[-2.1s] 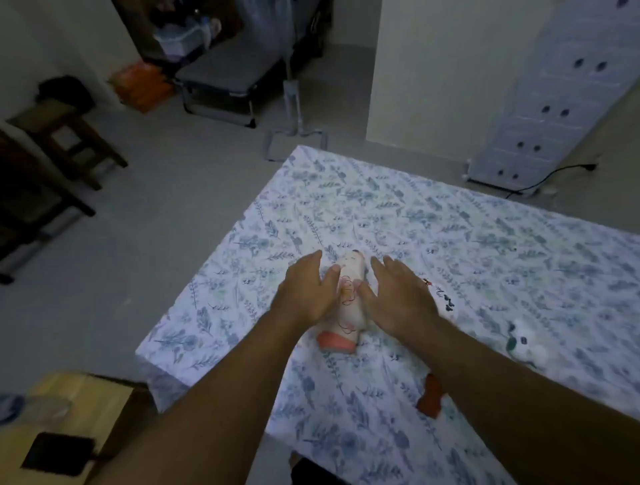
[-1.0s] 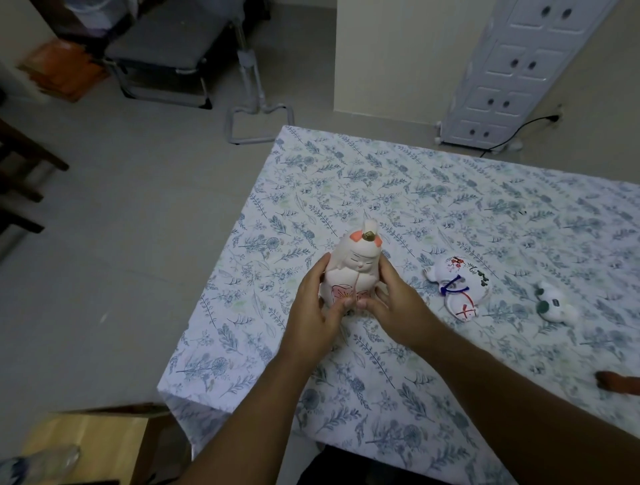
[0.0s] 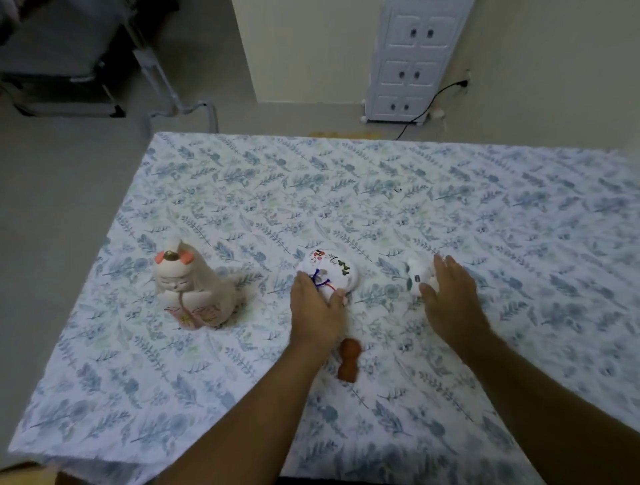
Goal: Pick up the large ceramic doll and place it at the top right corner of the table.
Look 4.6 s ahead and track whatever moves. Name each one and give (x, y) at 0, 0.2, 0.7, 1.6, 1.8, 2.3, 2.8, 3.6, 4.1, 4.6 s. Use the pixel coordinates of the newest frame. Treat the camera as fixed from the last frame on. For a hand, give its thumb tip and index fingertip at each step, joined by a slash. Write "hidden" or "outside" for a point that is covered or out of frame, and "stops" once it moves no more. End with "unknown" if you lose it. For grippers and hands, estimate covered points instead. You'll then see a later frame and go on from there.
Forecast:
white ceramic figurine with purple cord: (328, 274) (343, 264) (370, 247) (359, 257) stops
small white ceramic figurine: (419, 276) (419, 278) (407, 262) (412, 267) stops
small brown wooden figure: (349, 360) (349, 360) (349, 360) hidden hidden (363, 352) (372, 337) (375, 343) stops
small brown wooden figure: hidden hidden hidden hidden hidden (461, 350) (414, 339) (412, 343) stops
left hand: (341, 287)/(304, 270) (352, 280)/(317, 251) (372, 263)/(359, 227) (373, 325)/(354, 280) (368, 353)/(348, 319) (374, 362)/(366, 337) (377, 350)/(378, 339) (398, 356)/(380, 347) (287, 360)/(255, 323) (181, 316)/(147, 277)
right hand: (423, 286)/(438, 260) (416, 291)/(428, 265) (398, 272)/(405, 244) (430, 318)/(442, 285) (460, 342)/(470, 317) (448, 358)/(456, 333) (417, 352)/(405, 319) (400, 360)/(404, 329) (309, 351)/(313, 311) (180, 325)/(200, 272)

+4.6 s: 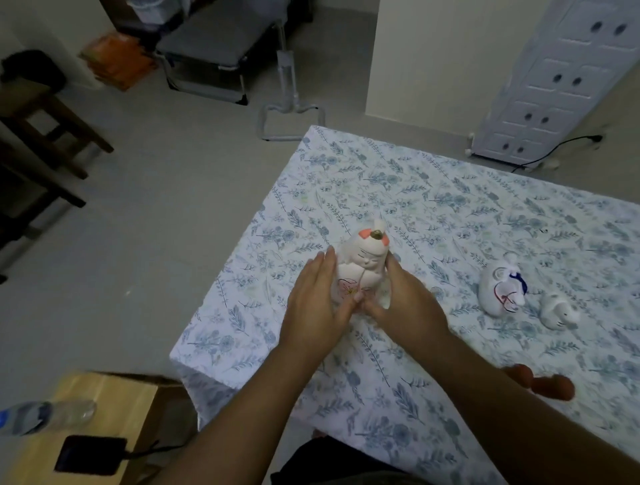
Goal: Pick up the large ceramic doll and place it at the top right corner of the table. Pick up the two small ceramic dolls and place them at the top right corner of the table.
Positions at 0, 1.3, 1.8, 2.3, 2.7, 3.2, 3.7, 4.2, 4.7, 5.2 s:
large ceramic kimono doll: (361, 270) outside outside outside stops
white ceramic figurine with purple cord: (502, 287) (502, 287) (502, 287) (502, 287) (502, 287) (502, 287) (631, 320) outside outside outside
small white ceramic figurine: (558, 311) (558, 311) (558, 311) (558, 311) (594, 325) outside outside outside outside outside
left hand: (361, 289)/(333, 248) outside outside outside outside (543, 309)/(507, 257) outside outside outside outside
right hand: (355, 297)/(376, 256) outside outside outside outside (548, 327)/(552, 290) outside outside outside outside

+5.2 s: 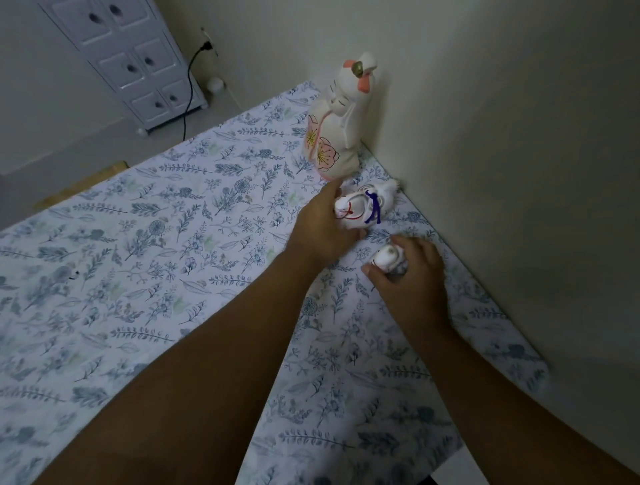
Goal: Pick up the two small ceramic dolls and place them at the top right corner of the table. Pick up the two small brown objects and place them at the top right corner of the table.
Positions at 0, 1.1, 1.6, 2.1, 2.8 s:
small brown wooden figure: hidden outside (302, 391) (418, 306) (420, 313)
small brown wooden figure: hidden outside (369, 388) (453, 330) (453, 350)
left hand: (363, 231)/(346, 189) outside (308, 405)/(318, 389) (413, 324)/(426, 303) (434, 330)/(432, 307)
right hand: (364, 269)/(391, 241) outside/(115, 484) (360, 395)/(368, 370) (445, 333)/(447, 329) (440, 356)/(453, 362)

